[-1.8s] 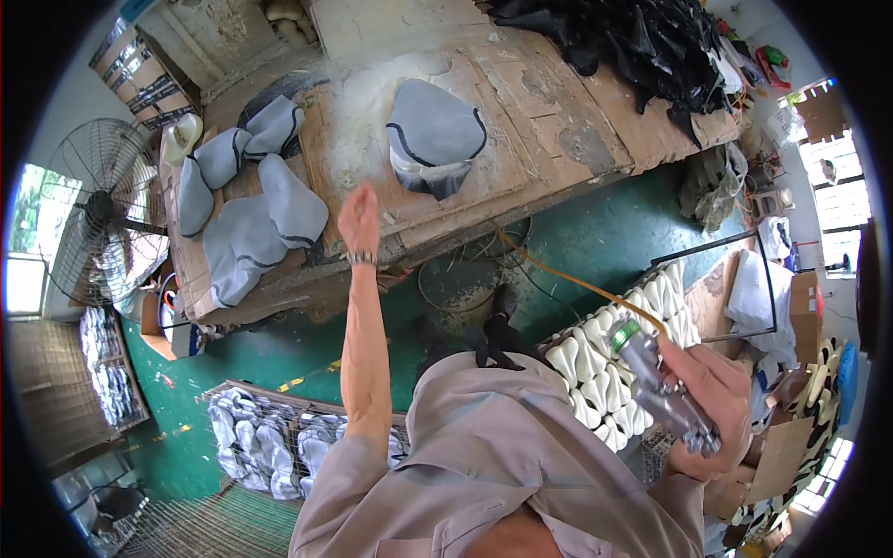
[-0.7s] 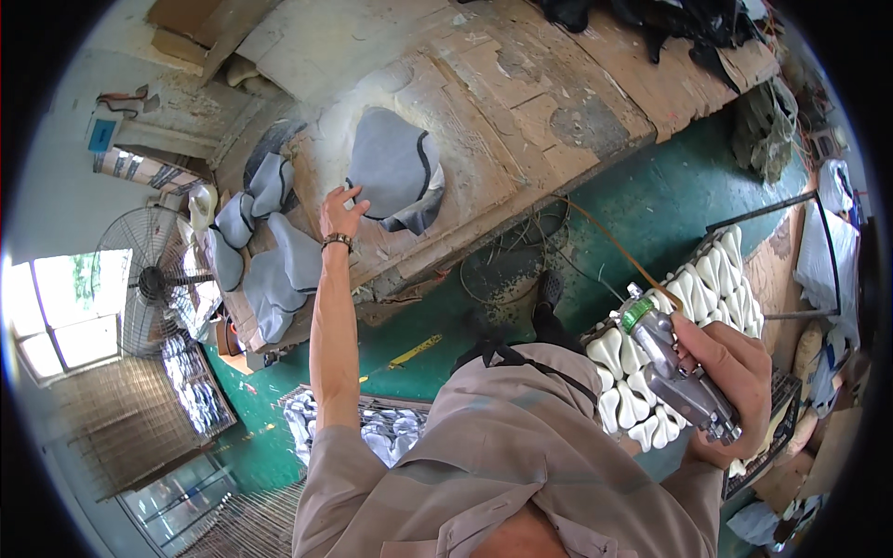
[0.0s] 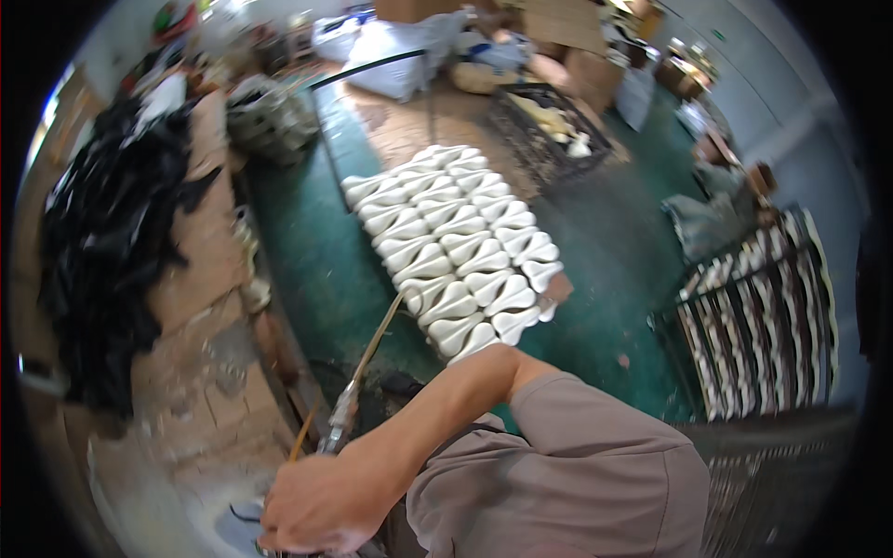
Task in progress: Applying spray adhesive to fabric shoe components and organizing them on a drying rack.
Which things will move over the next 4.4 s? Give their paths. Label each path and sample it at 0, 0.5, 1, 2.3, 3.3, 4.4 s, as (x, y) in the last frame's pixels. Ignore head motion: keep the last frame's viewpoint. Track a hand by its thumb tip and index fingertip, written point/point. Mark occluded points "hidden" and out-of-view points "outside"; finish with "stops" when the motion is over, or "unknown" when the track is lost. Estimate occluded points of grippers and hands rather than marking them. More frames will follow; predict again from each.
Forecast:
metal spray gun with green collar: (286, 537) outside outside (337, 492) (324, 364) (273, 448)
gray fabric piece with black trim: (237, 527) (251, 533) (251, 533) (251, 527) (134, 457) (185, 401)
left hand: (255, 491)/(242, 487) (289, 553)/outside (465, 516)/(462, 517) (284, 547)/(271, 551) (136, 486)/(129, 490) (465, 508)/(465, 506)
right hand: (325, 538)/(289, 530) outside (326, 556)/outside (352, 490)/(283, 472) (350, 358)/(292, 353) (283, 446)/(242, 439)

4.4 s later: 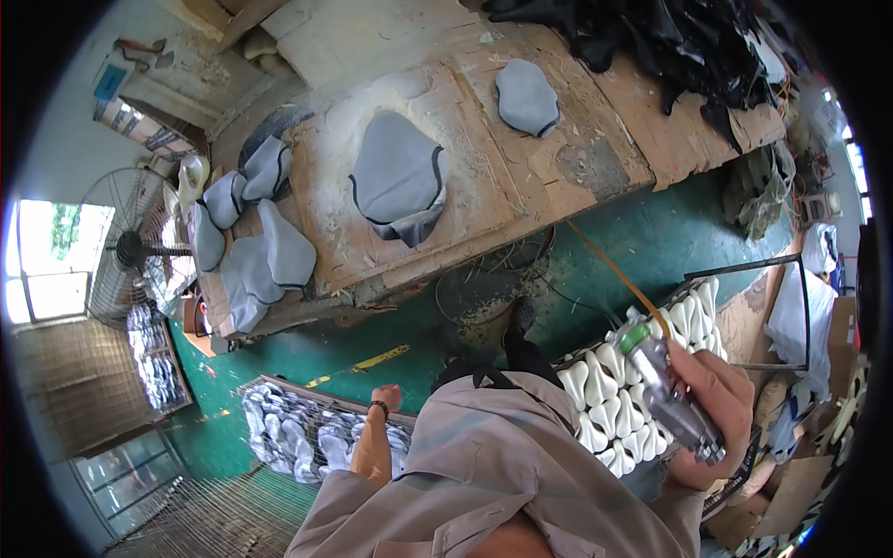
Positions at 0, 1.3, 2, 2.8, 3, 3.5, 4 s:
metal spray gun with green collar: (670, 392) (350, 553) (512, 537) (639, 413) (629, 395) (586, 401) (554, 458)
left hand: (399, 390)/(399, 389) (389, 376)/(392, 373) (347, 218)/(341, 206) (354, 204)/(347, 190) (332, 214)/(324, 203) (392, 368)/(393, 364) (395, 367)/(397, 363)
right hand: (669, 403)/(675, 344) outside/(329, 532) (516, 551)/(524, 508) (628, 450)/(657, 363) (623, 426)/(642, 342) (592, 438)/(600, 344) (565, 484)/(555, 407)

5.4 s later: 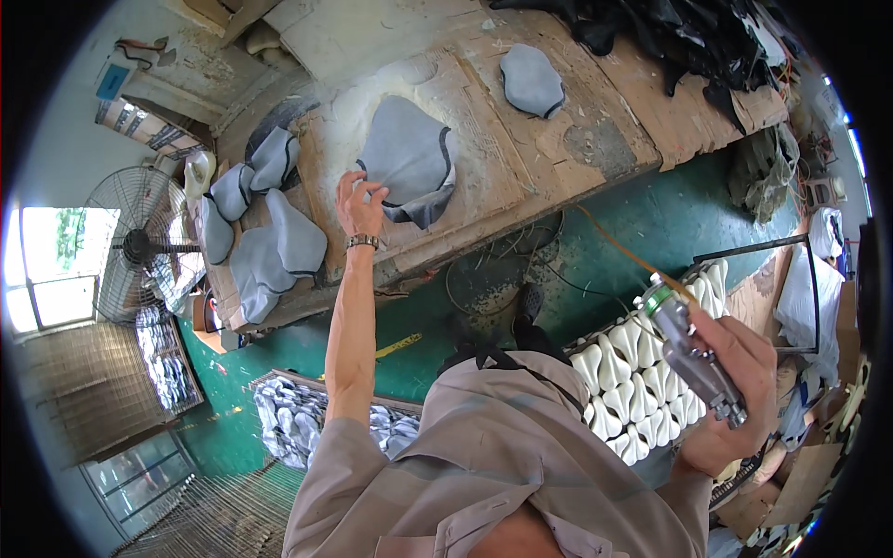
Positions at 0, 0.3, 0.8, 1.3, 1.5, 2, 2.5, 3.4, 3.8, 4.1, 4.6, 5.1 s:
metal spray gun with green collar: (691, 352) (673, 383) (647, 433) (659, 404) (687, 363) (689, 320) (711, 334) (629, 366) (567, 362) (474, 394) (359, 466) (406, 511)
gray fabric piece with black trim: (405, 149) (405, 149) (409, 143) (416, 137) (427, 69) (583, 32) (617, 108) (605, 94) stops
left hand: (384, 192)/(377, 180) (387, 189)/(377, 175) (384, 170)/(379, 164) (385, 151)/(380, 142) (396, 52)/(392, 44) (563, 38)/(554, 27) (569, 128)/(565, 115) (418, 358)/(423, 356) (421, 351)/(425, 348) (414, 344)/(417, 341) (413, 365)/(417, 362) (413, 346)/(416, 343)
right hand: (700, 390)/(705, 309) (671, 416)/(695, 326) (643, 459)/(669, 383) (656, 445)/(675, 366) (686, 404)/(697, 326) (685, 355)/(703, 308) (705, 356)/(726, 309) (629, 411)/(648, 309) (573, 394)/(561, 305) (489, 421)/(467, 346) (389, 484)/(321, 423) (433, 536)/(387, 483)

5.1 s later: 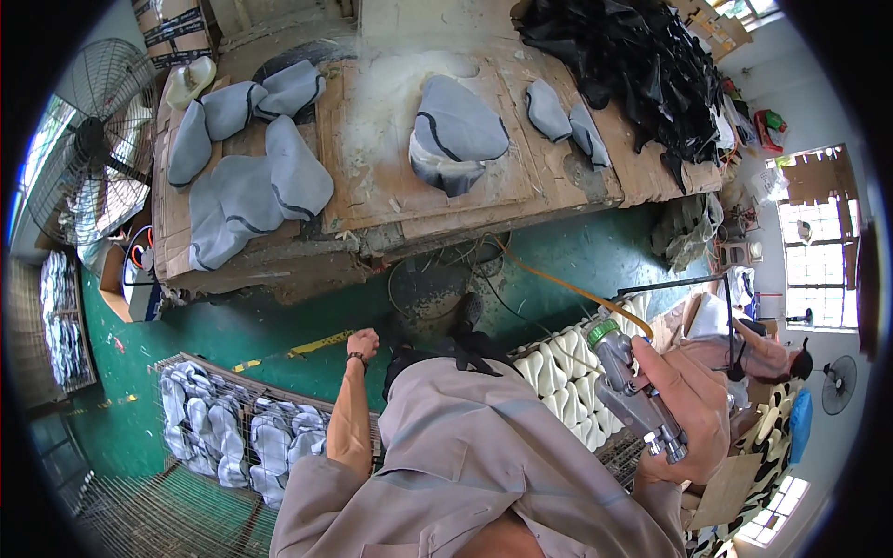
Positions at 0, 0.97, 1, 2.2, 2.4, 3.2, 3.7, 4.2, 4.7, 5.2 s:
metal spray gun with green collar: (632, 386) (683, 322) (684, 319) (703, 243) (702, 240) (710, 282) (721, 274) (718, 299) (700, 302) (697, 297)
gray fabric piece with black trim: (462, 120) (472, 118) (473, 118) (495, 113) (495, 113) (495, 113) (495, 113) (498, 115) (604, 76) (587, 56)
left hand: (374, 332)/(376, 329) (424, 133)/(419, 119) (424, 133)/(419, 119) (387, 185)/(380, 176) (377, 277)/(375, 273) (376, 230)/(368, 223) (438, 150)/(435, 133) (454, 124)/(447, 116) (573, 57)/(570, 45) (575, 36)/(574, 25)
right hand: (644, 415)/(648, 333) (685, 339)/(688, 281) (686, 338)/(688, 279) (710, 264)/(701, 214) (705, 259)/(699, 214) (714, 298)/(708, 256) (728, 297)/(722, 250) (718, 320)/(717, 273) (706, 334)/(704, 280) (699, 317)/(701, 278)

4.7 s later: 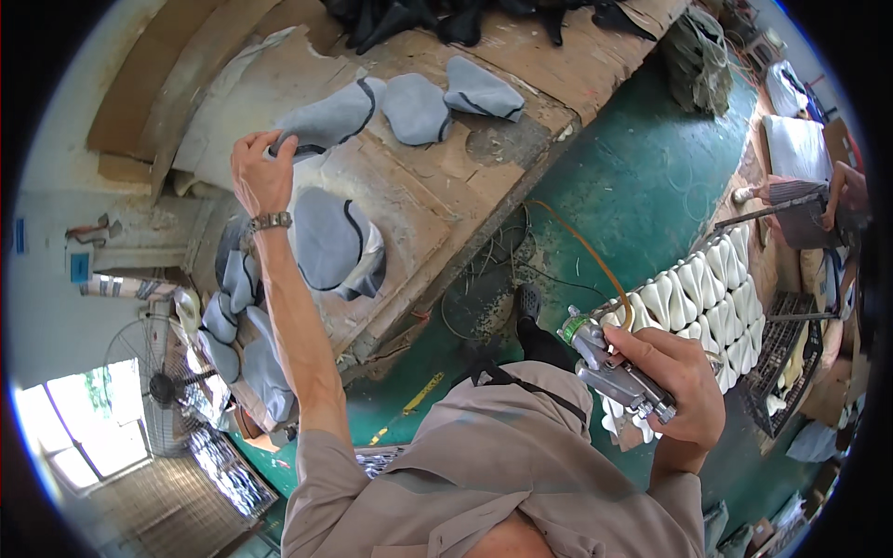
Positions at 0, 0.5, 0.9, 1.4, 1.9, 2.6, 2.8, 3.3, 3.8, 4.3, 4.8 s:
metal spray gun with green collar: (613, 367) (643, 319) (606, 337) (392, 431) (302, 424) (311, 431) (340, 457) (313, 490) (311, 540) (370, 538) (454, 468)
gray fabric piece with black trim: (328, 117) (337, 75) (365, 133) stops
left hand: (292, 141)/(279, 134) (302, 81)/(290, 76) (359, 152)/(340, 139) (313, 272)/(300, 262) (390, 366)/(391, 365) (403, 378)/(404, 374) (412, 386)/(415, 383) (422, 402)/(423, 398) (411, 391)/(414, 388) (320, 337)/(319, 330) (319, 271)/(308, 260)
right hand: (642, 409)/(615, 322) (659, 349)/(641, 281) (620, 369)/(602, 299) (402, 453)/(386, 384) (310, 430)/(289, 377) (329, 455)/(286, 393) (357, 477)/(312, 417) (342, 515)/(281, 460) outside/(296, 517) (387, 553)/(351, 516) (484, 478)/(433, 430)

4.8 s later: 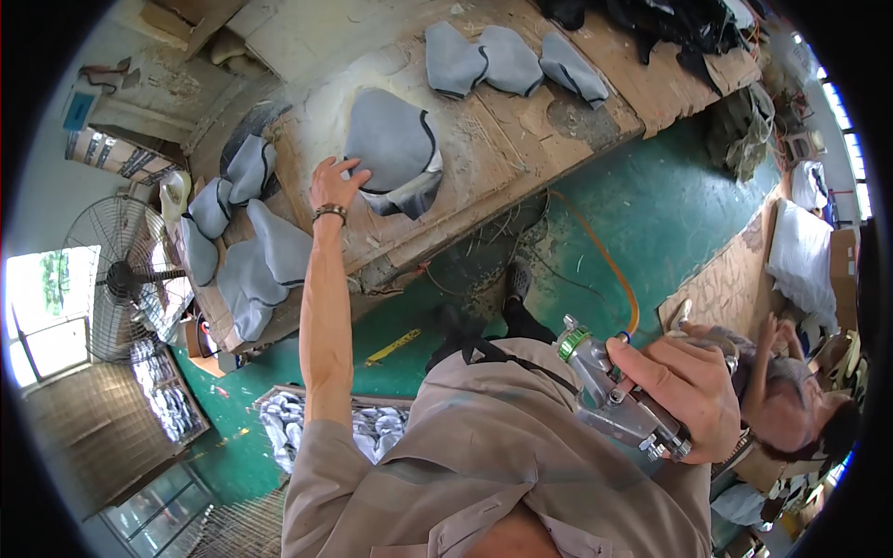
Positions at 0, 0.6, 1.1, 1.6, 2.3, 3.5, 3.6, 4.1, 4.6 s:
metal spray gun with green collar: (617, 391) (709, 253) (671, 201) (631, 194) (673, 275) (733, 300) (728, 306) (735, 322) (744, 292)
gray fabric piece with black trim: (388, 139) (391, 135) (384, 132) (384, 132) (384, 132) (435, 48) (477, 6) (559, 117) (554, 118)
left hand: (366, 172)/(355, 158) (359, 177)/(351, 162) (346, 174)/(335, 159) (358, 285)/(351, 278) (349, 256)/(341, 248) (392, 52)/(381, 44) (437, 4)/outside (548, 145)/(541, 122) (506, 204)/(501, 189)
right hand: (632, 407)/(623, 337) (719, 295)/(708, 202) (675, 256)/(658, 145) (654, 227)/(617, 133) (680, 308)/(662, 214) (732, 333)/(734, 259) (726, 331)/(733, 267) (731, 349)/(745, 296) (742, 319)/(743, 250)

